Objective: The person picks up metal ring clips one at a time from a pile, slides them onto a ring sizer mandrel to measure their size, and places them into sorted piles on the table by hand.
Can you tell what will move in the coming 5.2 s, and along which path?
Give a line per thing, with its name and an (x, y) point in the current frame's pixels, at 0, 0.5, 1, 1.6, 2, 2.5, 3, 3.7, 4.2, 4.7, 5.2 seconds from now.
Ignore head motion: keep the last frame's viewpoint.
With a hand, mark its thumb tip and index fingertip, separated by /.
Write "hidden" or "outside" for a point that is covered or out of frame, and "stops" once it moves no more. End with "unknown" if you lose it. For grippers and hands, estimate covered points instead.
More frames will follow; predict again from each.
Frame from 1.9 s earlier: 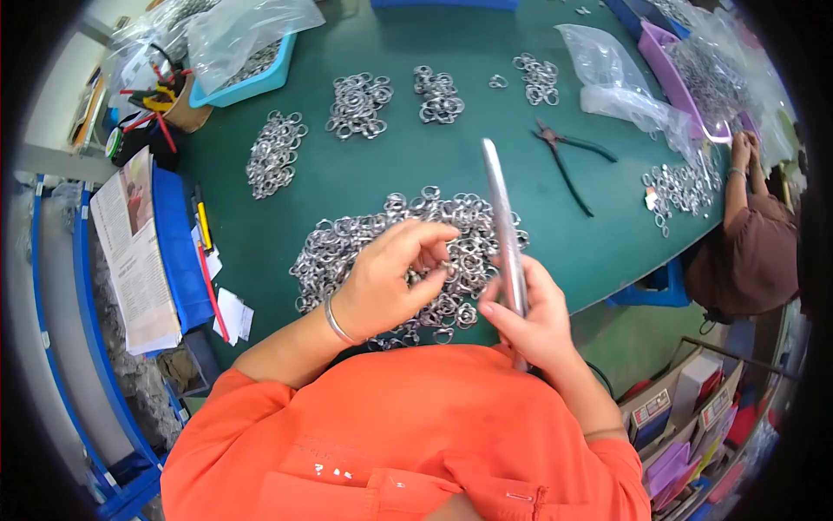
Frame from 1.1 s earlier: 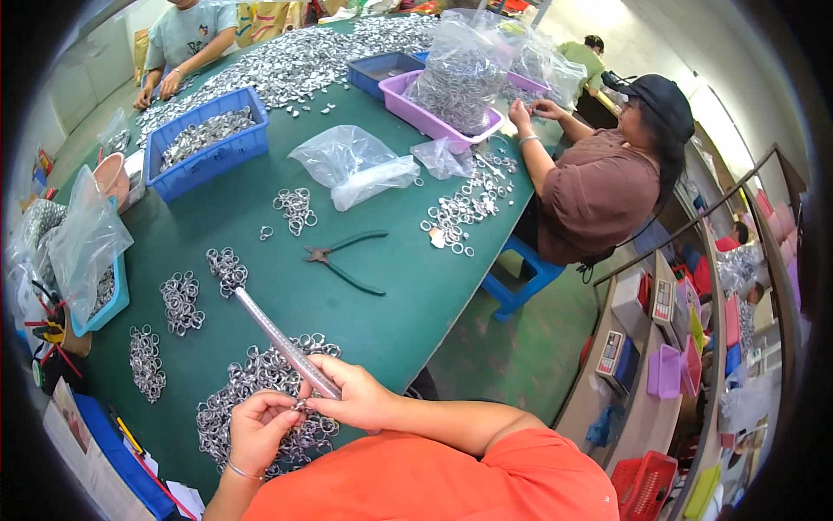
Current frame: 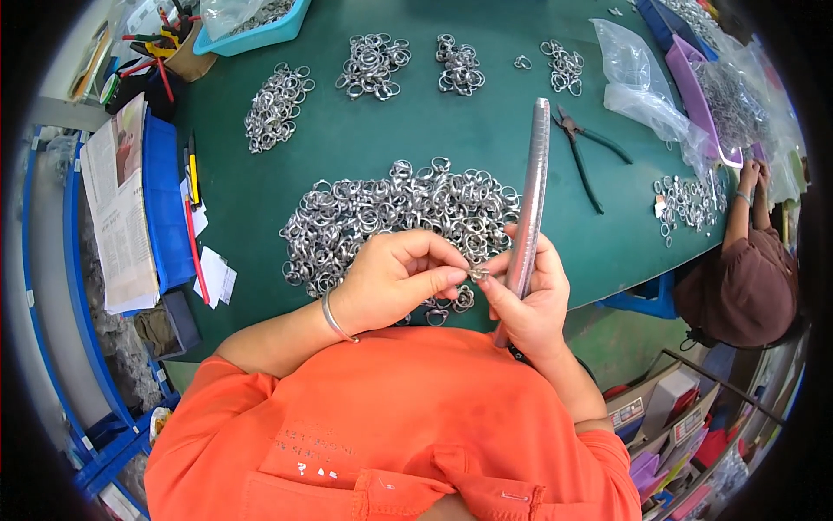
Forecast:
metal ring sizer mandrel: (530, 221) (529, 228) (535, 228) (547, 225) (545, 224) (544, 231) (550, 238) (533, 236) (521, 211) (528, 229) (593, 206)
silver metal ring: (476, 274) (475, 281) (474, 279) (473, 282) (473, 282) (413, 177) hidden hidden hidden hidden hidden
silver metal ring: hidden hidden hidden hidden hidden hidden hidden (446, 212) (470, 256) (465, 274) (369, 256)
left hand: (456, 273)/(463, 265) (451, 279)/(462, 275) (457, 286)/(465, 271) (449, 277)/(457, 269) (450, 276)/(458, 270) (406, 172)/(406, 162) (261, 23)/(263, 19) (430, 193)/(435, 199) (454, 257)/(461, 249) (452, 283)/(449, 264) (359, 259)/(366, 248)
right hand: (485, 279)/(507, 227) (488, 289)/(504, 237) (480, 295)/(509, 235) (484, 294)/(513, 238) (483, 296)/(511, 239) (500, 276)/(520, 234) (508, 282)/(527, 240) (498, 282)/(515, 239) (481, 261)/(503, 214) (480, 282)/(504, 229) (550, 213)/(576, 183)

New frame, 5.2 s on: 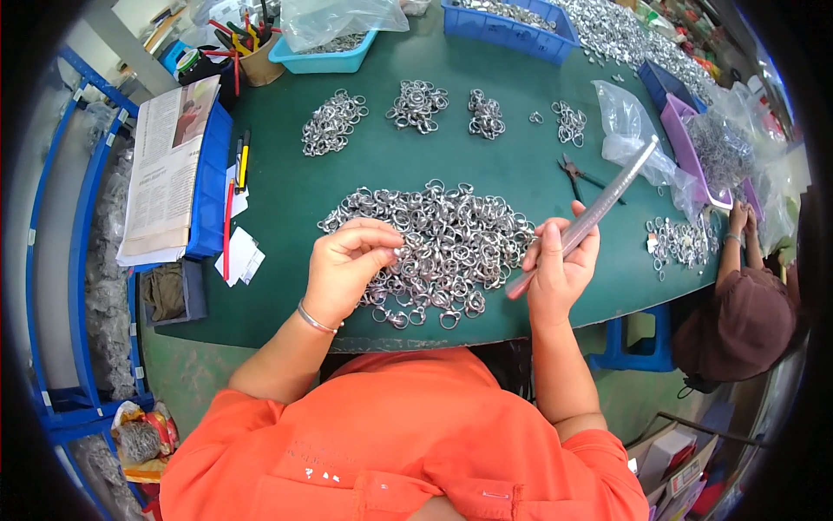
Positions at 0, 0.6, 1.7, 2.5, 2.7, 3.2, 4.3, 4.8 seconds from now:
metal ring sizer mandrel: (588, 220) (585, 207) (585, 200) (579, 208) (582, 217) (584, 211) (563, 195) (453, 164)
silver metal ring: (398, 250) (381, 228) (385, 194) (377, 205) (377, 200) (394, 197) (407, 209) (425, 226)
left hand: (388, 253)/(398, 241) (376, 230)/(380, 222) (386, 198)/(384, 187) (384, 206)/(382, 202) (381, 200)/(378, 195) (380, 193)/(396, 186) (405, 215)/(404, 195) (419, 241)/(411, 181)
right hand: (553, 225)/(574, 204) (548, 217)/(572, 197) (541, 221)/(566, 199) (536, 228)/(563, 207) (530, 242)/(557, 220) (527, 242)/(552, 221) (529, 230)/(546, 203) (442, 225)/(448, 186)

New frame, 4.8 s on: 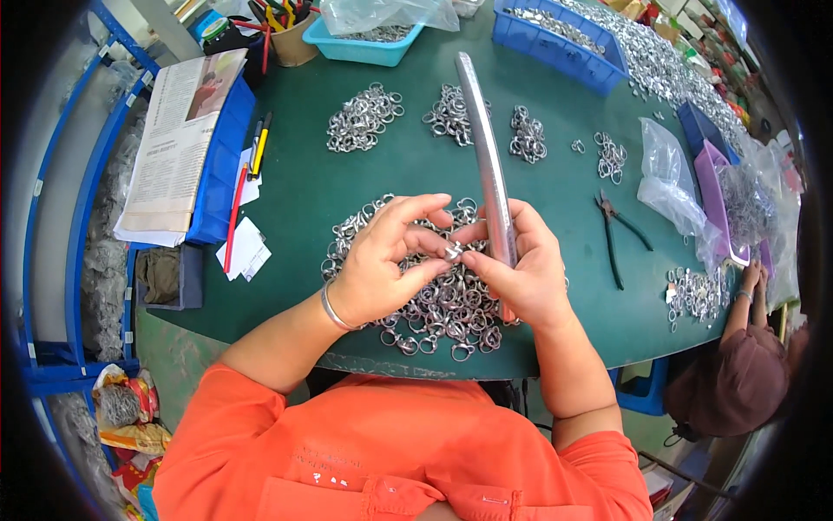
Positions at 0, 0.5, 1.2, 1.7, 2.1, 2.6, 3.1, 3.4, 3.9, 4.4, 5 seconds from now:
metal ring sizer mandrel: (493, 186) (519, 178) (593, 298) (521, 309) (503, 291) (505, 294) (498, 290) (507, 287) (427, 315) (394, 331) (390, 335)
silver metal ring: (453, 251) (438, 225) (409, 286) (415, 308) (440, 349) (444, 355) (441, 348) (443, 345) (347, 250) (382, 321) (380, 331)
left hand: (443, 266)/(445, 199) (425, 227)/(429, 214) (401, 293)/(414, 284) (412, 313)/(410, 306) (429, 354)/(427, 343) (425, 355)/(432, 349) (426, 347)/(433, 338) (426, 342)/(431, 332) (335, 262)/(348, 234) (375, 338)/(383, 309) (379, 344)/(380, 316)
right hand: (471, 252)/(483, 209) (478, 239)/(499, 199) (563, 333)/(570, 306) (489, 359)/(499, 328) (453, 358)/(476, 314) (451, 359)/(477, 316) (453, 352)/(475, 313) (451, 353)/(478, 311) (443, 370)/(448, 318) (422, 383)/(419, 328) (421, 387)/(415, 332)

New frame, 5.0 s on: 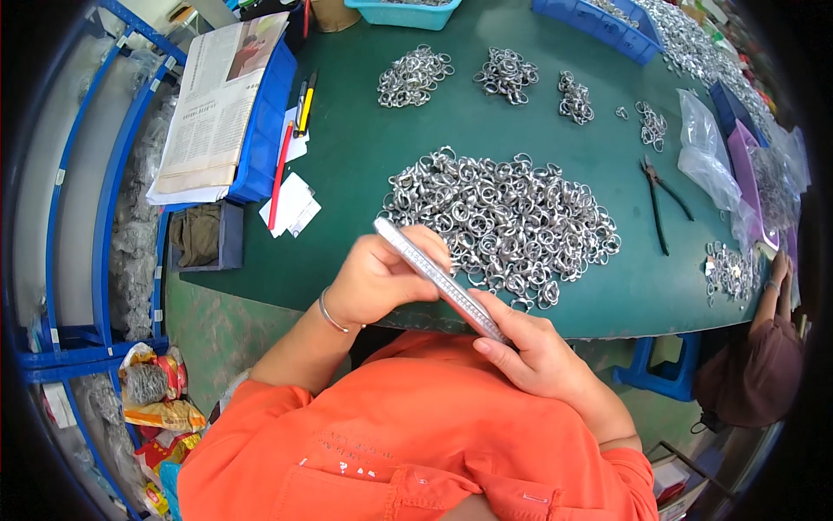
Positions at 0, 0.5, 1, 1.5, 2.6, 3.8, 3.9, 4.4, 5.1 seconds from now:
metal ring sizer mandrel: (450, 289) (452, 288) (450, 296) (549, 245) hidden (555, 202) (558, 207) (560, 203) (567, 201)
silver metal ring: (444, 283) (390, 219) (443, 288) (450, 153) hidden hidden hidden hidden hidden
silver metal ring: hidden hidden hidden hidden (542, 163) (495, 247) (492, 244) (504, 257) (505, 255)
left hand: (443, 295)/(444, 266) (382, 231)/(397, 200) (441, 328)/(448, 281) (444, 131)/(451, 132) (541, 165)/(535, 151) (485, 239)/(494, 231) (484, 236)/(490, 228) (495, 249)/(499, 240) (491, 246)/(492, 233)
right hand: (481, 345)/(476, 287) (481, 343)/(476, 289) (478, 350)/(470, 294) (563, 310)/(574, 259) unknown

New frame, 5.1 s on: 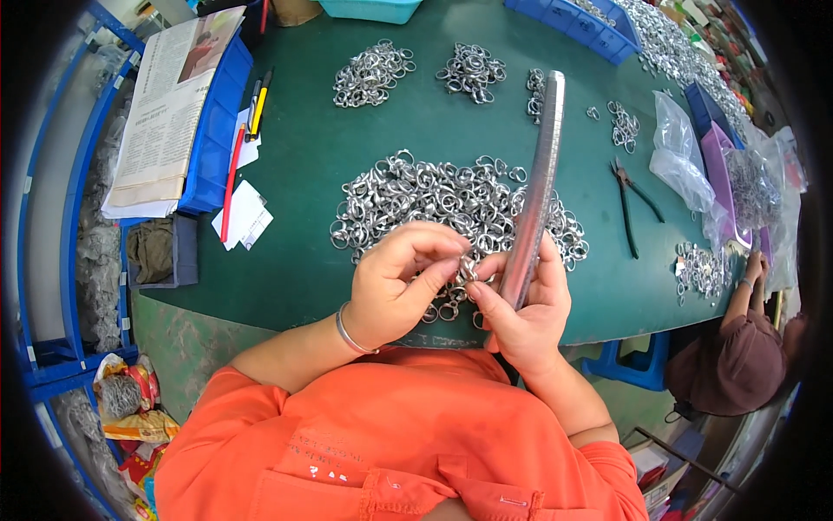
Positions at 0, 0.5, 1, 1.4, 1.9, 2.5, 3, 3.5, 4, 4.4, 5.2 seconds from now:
metal ring sizer mandrel: (534, 211) (526, 223) (556, 220) (486, 271) (470, 289) (470, 302) (542, 290) (548, 285) (553, 281) (536, 281) (515, 289)
silver metal ring: (467, 268) (462, 280) (448, 236) (421, 212) (451, 262) (466, 291) (451, 104) hidden hidden hidden hidden
silver metal ring: (500, 167) (500, 167) (500, 167) (500, 167) (500, 167) (500, 167) (500, 167) (504, 172) (493, 225) (463, 224) (455, 199)
left hand: (451, 259)/(452, 246) (445, 250)/(454, 270) (441, 250)/(447, 242) (410, 217)/(417, 198) (434, 266)/(423, 202) (456, 314)/(473, 275) (446, 96)/(447, 93) (490, 171)/(482, 160) (476, 217)/(479, 210) (448, 224)/(460, 209) (440, 199)/(459, 181)
right hand: (471, 288)/(518, 216) (470, 294)/(511, 246) (497, 286)/(536, 228) (489, 338)/(500, 281) (492, 349)/(494, 289) (495, 363)/(497, 302) (534, 353)/(548, 298) unknown

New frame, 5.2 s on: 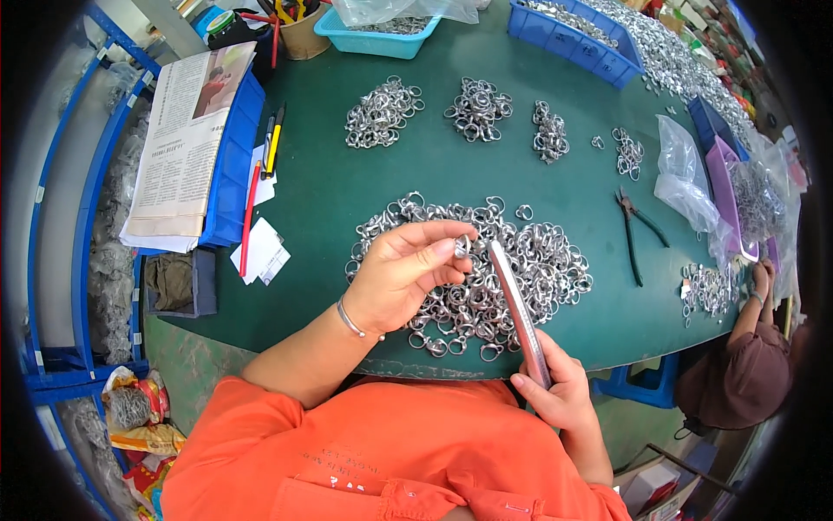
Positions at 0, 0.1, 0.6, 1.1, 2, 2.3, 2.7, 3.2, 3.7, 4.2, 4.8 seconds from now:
metal ring sizer mandrel: (522, 320) (516, 326) (490, 326) (491, 314) (489, 325) (478, 335) (480, 330) (581, 293) (589, 290) (595, 295) (521, 292)
silver metal ring: (462, 246) (467, 244) (494, 317) (494, 305) (478, 291) (486, 329) (492, 324) (472, 138) (479, 124) hidden hidden
silver metal ring: (495, 204) (495, 204) (495, 204) (495, 204) (495, 204) (495, 204) (495, 204) (495, 204) (495, 204) (479, 190) (442, 237)
left hand: (449, 241)/(467, 222) (452, 254)/(470, 229) (474, 336)/(492, 301) (482, 323)/(491, 293) (462, 303)/(471, 267) (467, 347)/(486, 318) (474, 338)/(483, 315) (457, 129)/(454, 127) (464, 116)/(458, 111) (474, 187)/(480, 180) (430, 229)/(445, 218)
right hand: (517, 380)/(526, 330) (513, 382)/(523, 332) (504, 382)/(510, 328) (502, 377)/(509, 319) (505, 384)/(511, 326) (503, 387)/(506, 331) (508, 380)/(508, 328) (565, 351)/(578, 306) (573, 346)/(584, 300) (575, 343)/(589, 297) (506, 357)/(514, 302)

